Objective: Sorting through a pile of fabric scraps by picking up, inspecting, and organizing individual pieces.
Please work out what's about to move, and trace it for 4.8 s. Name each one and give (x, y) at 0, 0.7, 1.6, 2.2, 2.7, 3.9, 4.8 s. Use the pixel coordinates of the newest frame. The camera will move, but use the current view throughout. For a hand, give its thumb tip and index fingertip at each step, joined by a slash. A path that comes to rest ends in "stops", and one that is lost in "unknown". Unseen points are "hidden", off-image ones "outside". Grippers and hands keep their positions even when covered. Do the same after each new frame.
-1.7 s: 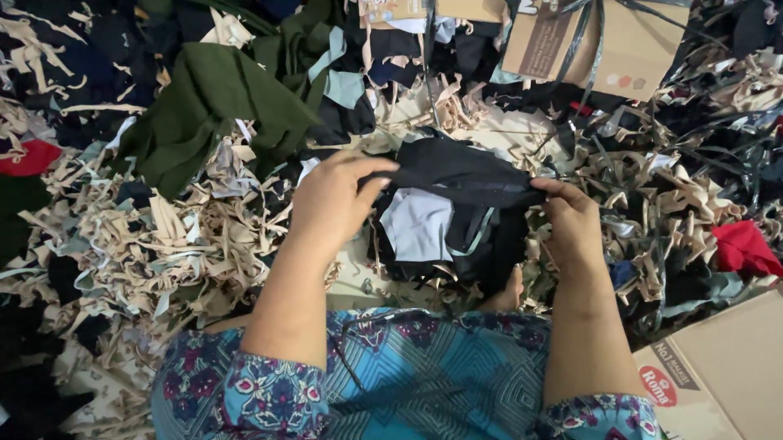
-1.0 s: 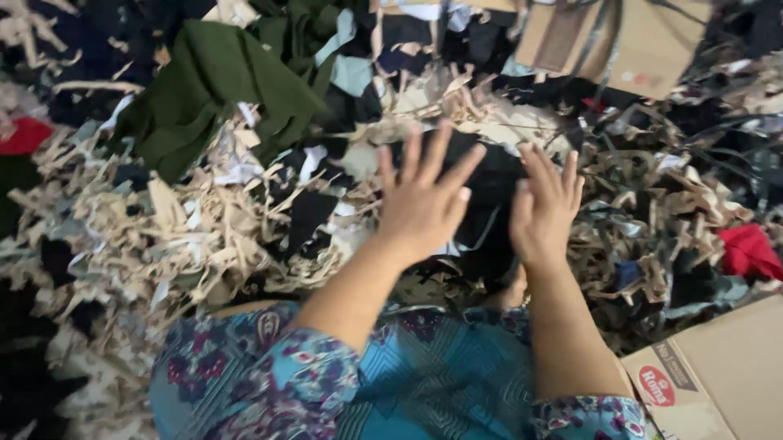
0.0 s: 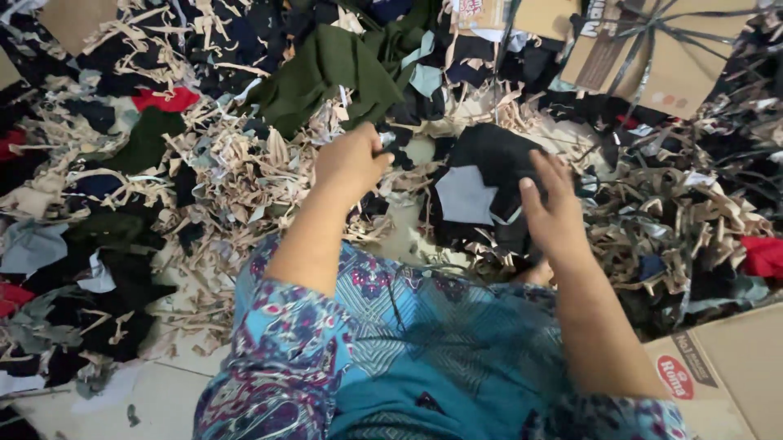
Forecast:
small dark grey fabric scrap: (384, 153) (517, 207) stops
long olive green fabric strip: hidden hidden hidden hidden hidden (366, 89) (357, 172)
bunch of beige and white trimmings: hidden hidden (324, 118) (333, 138) (368, 120) hidden hidden
left hand: (392, 164)/(378, 156) (489, 206)/(484, 185) (392, 179)/(393, 177) (309, 109)/(308, 107) (285, 108)/(284, 96) (358, 101)/(326, 61) (334, 148)/(360, 123)
right hand: (525, 182)/(534, 152) (544, 213)/(545, 205) (474, 213)/(467, 199) (360, 157)/(353, 142) (397, 137)/(409, 107) (430, 97)/(417, 71) (368, 158)/(371, 157)

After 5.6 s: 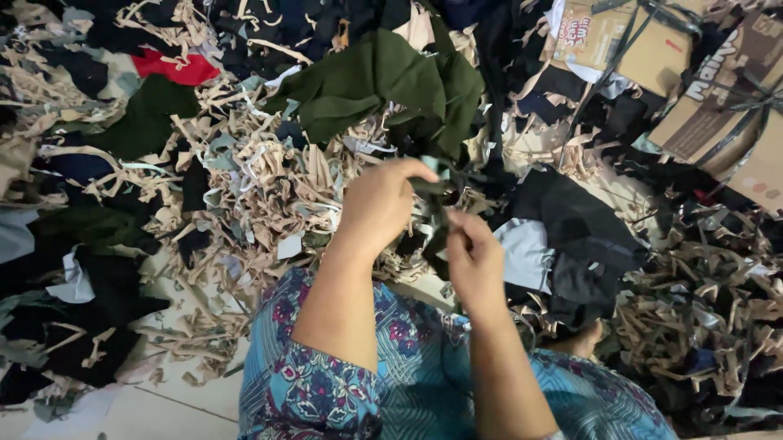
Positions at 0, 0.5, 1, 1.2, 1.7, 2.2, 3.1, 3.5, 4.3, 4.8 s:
long olive green fabric strip: (437, 220) (457, 257) (449, 231) (434, 240) (505, 291) (469, 210) (576, 227) (601, 231) (563, 222) (630, 272)
large olive green cloth: (379, 88) (383, 88) (391, 93) (390, 102) (402, 132) (406, 123) (390, 114) (384, 123) stops
left hand: (403, 182)/(436, 180) (466, 184)/(483, 216) (459, 188)/(460, 182) (422, 147)/(419, 162) (422, 232)/(483, 234) (459, 241)/(462, 239) (382, 172)/(376, 120) (355, 135)/(314, 82) (458, 176)/(464, 179) (515, 295)/(550, 251)
right hand: (455, 233)/(448, 216) (488, 317)/(474, 336) (449, 231)/(453, 245) (446, 330)/(458, 335) (561, 361)/(533, 355) (462, 254)/(475, 216) (764, 281)/(763, 285) outside (689, 290)/(685, 249) (651, 265)/(682, 253)

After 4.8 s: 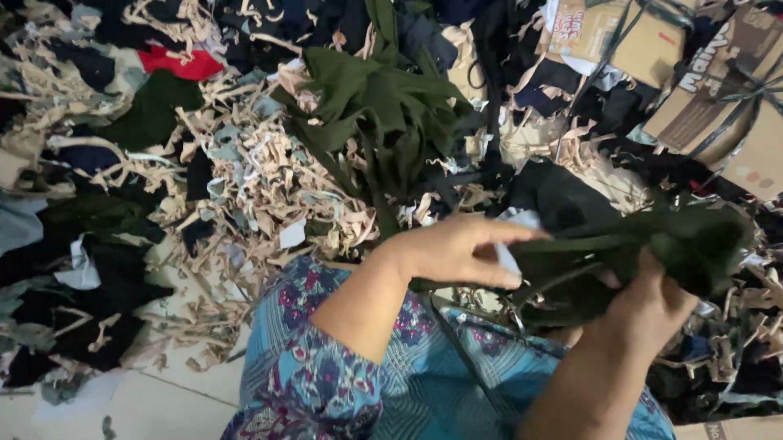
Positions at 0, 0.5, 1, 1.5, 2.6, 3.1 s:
long olive green fabric strip: (624, 254) (687, 251) (559, 240) (650, 269) (459, 228) (555, 320)
large olive green cloth: (377, 112) (377, 112) (345, 87) (341, 102) stops
left hand: (511, 274)/(545, 232) (453, 263)/(492, 188) (393, 156)/(390, 140) (452, 294)/(454, 285) (442, 244)/(414, 208) (526, 290)/(543, 284)
right hand: (645, 247)/(675, 235) (729, 246)/(747, 242) (573, 253)/(578, 244) (666, 279)/(666, 261) (573, 294)/(566, 265) (689, 367)/(669, 316)

